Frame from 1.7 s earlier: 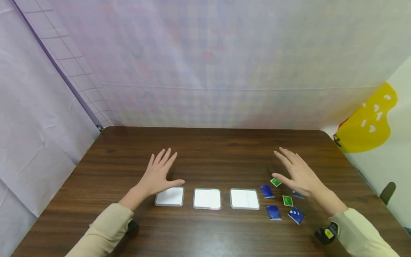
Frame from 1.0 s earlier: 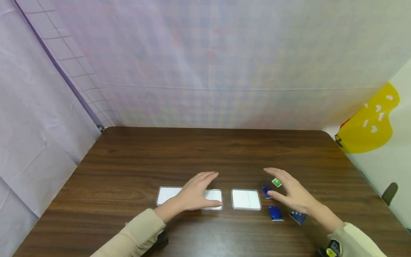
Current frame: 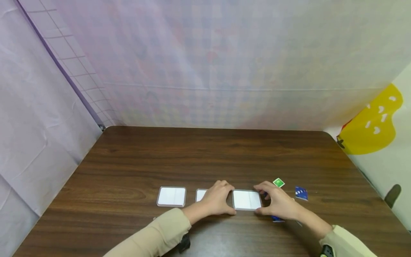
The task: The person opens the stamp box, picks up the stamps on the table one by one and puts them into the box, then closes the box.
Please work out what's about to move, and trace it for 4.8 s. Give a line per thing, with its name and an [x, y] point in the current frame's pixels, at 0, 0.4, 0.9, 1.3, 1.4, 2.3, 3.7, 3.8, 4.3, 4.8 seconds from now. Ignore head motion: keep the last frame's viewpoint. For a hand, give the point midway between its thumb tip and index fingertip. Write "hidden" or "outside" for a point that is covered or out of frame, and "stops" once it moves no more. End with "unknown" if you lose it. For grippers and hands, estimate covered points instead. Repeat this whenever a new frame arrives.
clear plastic lid: [247, 200] [247, 200] [247, 200] [247, 201] [247, 201] [247, 199] [243, 174] stops
right hand: [259, 197] [258, 198] [258, 199] [258, 200] [258, 199] [258, 198] [255, 172] stops

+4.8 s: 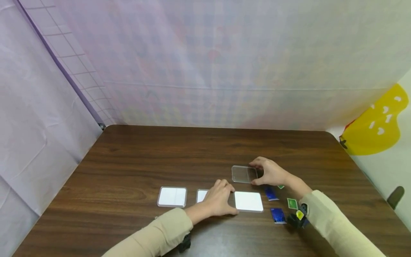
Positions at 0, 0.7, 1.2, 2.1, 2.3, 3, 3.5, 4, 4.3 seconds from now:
clear plastic lid: [202, 196] [202, 196] [202, 196] [213, 202] [214, 202] [214, 201] [215, 200] [218, 186] [216, 178]
left hand: [241, 199] [212, 193] [207, 199] stops
right hand: [254, 172] [238, 188] [229, 195] [225, 199] [225, 199] [225, 199] [226, 197] [230, 184] [227, 175]

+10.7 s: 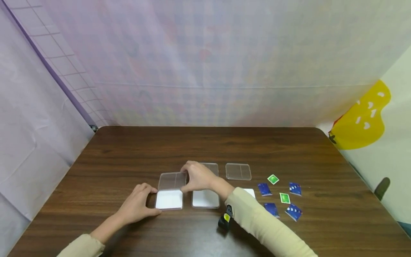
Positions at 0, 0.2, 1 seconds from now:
clear plastic lid: [172, 181] [173, 178] [172, 173]
right hand: [188, 179] [189, 176] [187, 170]

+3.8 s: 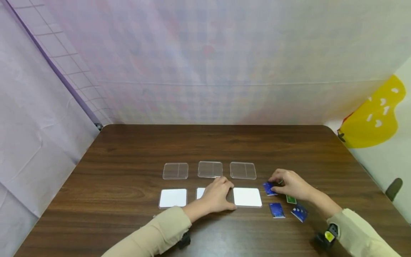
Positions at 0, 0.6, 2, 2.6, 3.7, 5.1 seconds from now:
dark blue stamp: [270, 188] [270, 189] [266, 193] [244, 196] [240, 196] [241, 195]
right hand: [274, 184] [273, 186] [273, 185] [251, 188] [247, 188] [272, 187]

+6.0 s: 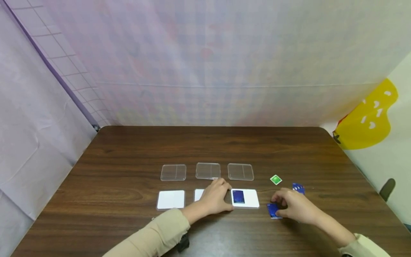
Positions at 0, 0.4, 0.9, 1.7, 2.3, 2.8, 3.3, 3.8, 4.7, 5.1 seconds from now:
dark blue stamp: [274, 211] [274, 210] [274, 211] [274, 211] [265, 205] [255, 197] [251, 197] stops
right hand: [277, 206] [277, 207] [278, 206] [277, 202] [269, 196] [260, 190] [256, 189] [255, 189] [257, 185] [267, 184]

